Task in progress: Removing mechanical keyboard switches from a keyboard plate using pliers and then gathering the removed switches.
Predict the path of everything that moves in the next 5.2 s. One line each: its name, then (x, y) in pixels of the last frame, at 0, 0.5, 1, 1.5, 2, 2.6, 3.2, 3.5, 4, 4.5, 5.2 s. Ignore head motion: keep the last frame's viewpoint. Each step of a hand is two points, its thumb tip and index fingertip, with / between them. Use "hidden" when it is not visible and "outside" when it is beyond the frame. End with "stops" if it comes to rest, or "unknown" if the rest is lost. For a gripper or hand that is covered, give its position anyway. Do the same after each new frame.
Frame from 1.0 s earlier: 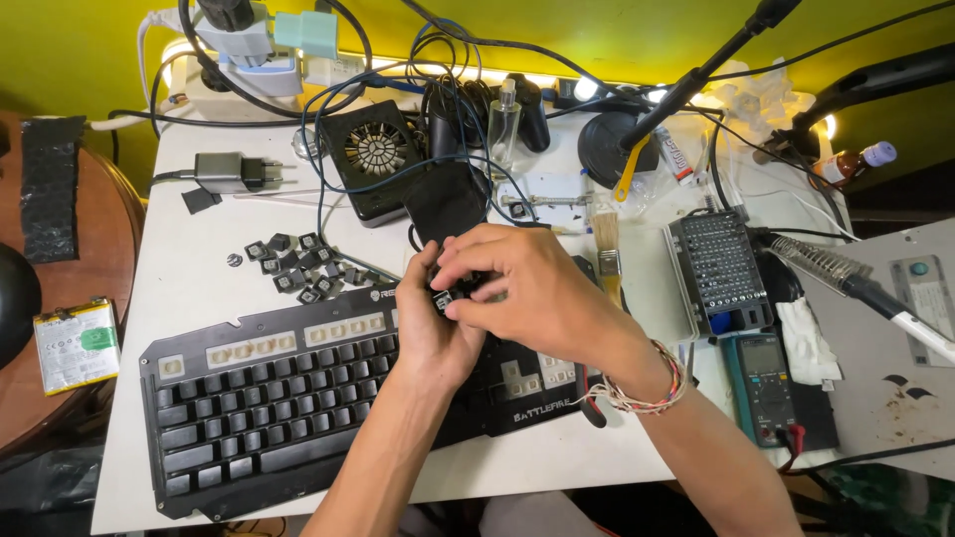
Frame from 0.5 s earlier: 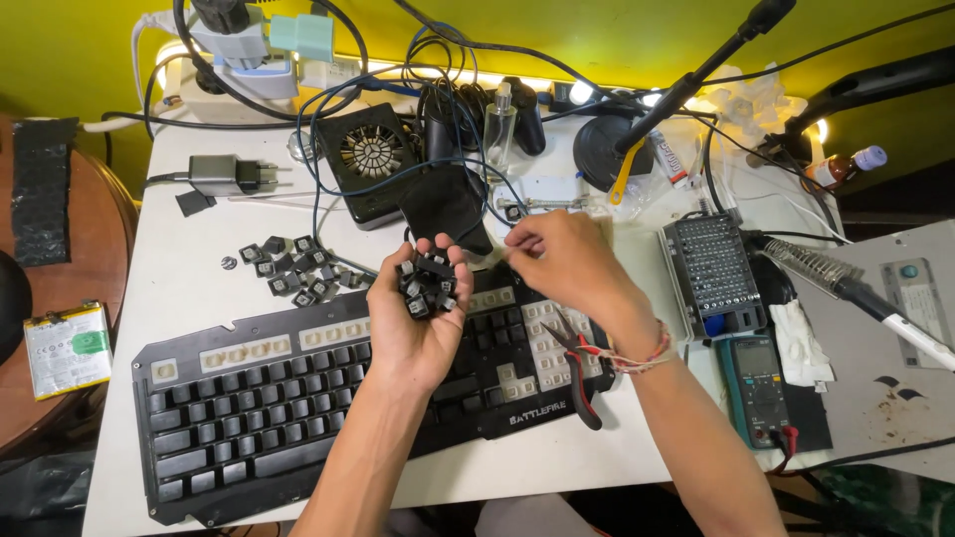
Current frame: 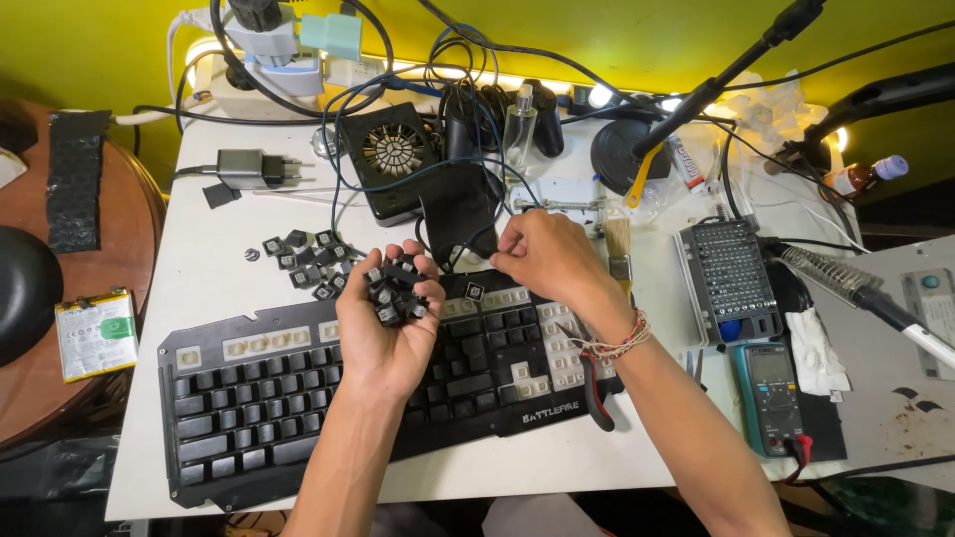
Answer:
large bunch of black keycaps: (397, 289) (416, 289) (388, 300) (397, 307) (392, 312) (352, 327) (329, 335) (322, 333) (300, 345) (275, 358) (305, 326)
single black keycap: (475, 291) (475, 291) (478, 291) (461, 282) (459, 276) hidden hidden hidden hidden hidden hidden
handful of black keycaps: (331, 270) (331, 270) (331, 270) (331, 270) (331, 270) (331, 270) (331, 270) (331, 270) (347, 269) (336, 272) (373, 250)
left hand: (378, 253)/(393, 251) (393, 254)/(409, 256) (366, 264)/(381, 264) (378, 271)/(393, 270) (373, 272)/(391, 272) (330, 286)/(347, 287) (303, 297)/(321, 295) (295, 295)/(314, 293) (267, 307)/(287, 304) (240, 321)/(262, 316) (269, 292)/(292, 290)
right hand: (497, 264)/(503, 254) (460, 259)/(455, 252) (490, 290)/(478, 273) (487, 283)/(476, 280) (466, 268)/(459, 260) (388, 284)/(430, 289) (394, 292)/(399, 268) (394, 264)/(397, 241) (313, 290)/(362, 245) (339, 288)/(340, 263) (363, 260)/(360, 256)

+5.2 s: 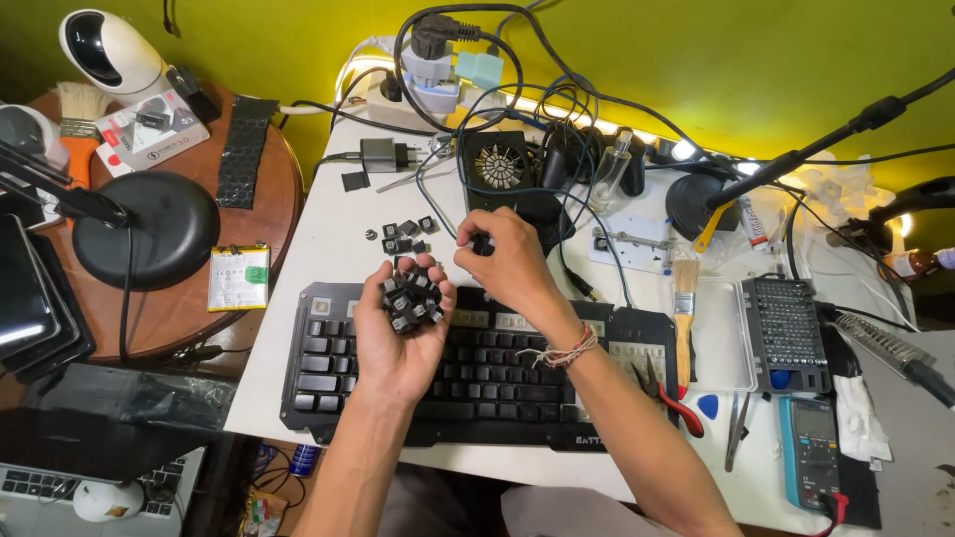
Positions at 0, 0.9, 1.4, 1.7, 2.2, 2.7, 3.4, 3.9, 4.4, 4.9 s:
large bunch of black keycaps: (412, 297) (439, 286) (439, 284) (442, 278) (455, 274) (484, 285) (470, 303) (359, 320) (357, 322) (365, 322)
handful of black keycaps: (406, 236) (406, 236) (406, 236) (406, 236) (406, 236) (406, 236) (406, 236) (377, 239) (408, 250) (428, 252)
left hand: (389, 263)/(407, 265) (431, 235)/(448, 247) (439, 238)/(459, 234) (439, 229)/(457, 232) (438, 235)/(457, 239) (468, 246)/(481, 250) (458, 262)/(472, 266) (335, 279)/(351, 281) (338, 284)/(345, 286) (347, 283)/(354, 285)
right hand: (466, 251)/(466, 248) (428, 289)/(413, 259) (454, 278)/(425, 254) (459, 273)/(436, 243) (489, 269)/(470, 246) (559, 284)/(543, 265) (537, 307)/(532, 293) (367, 253)/(359, 228) (394, 272)/(391, 259) (401, 252)/(425, 258)

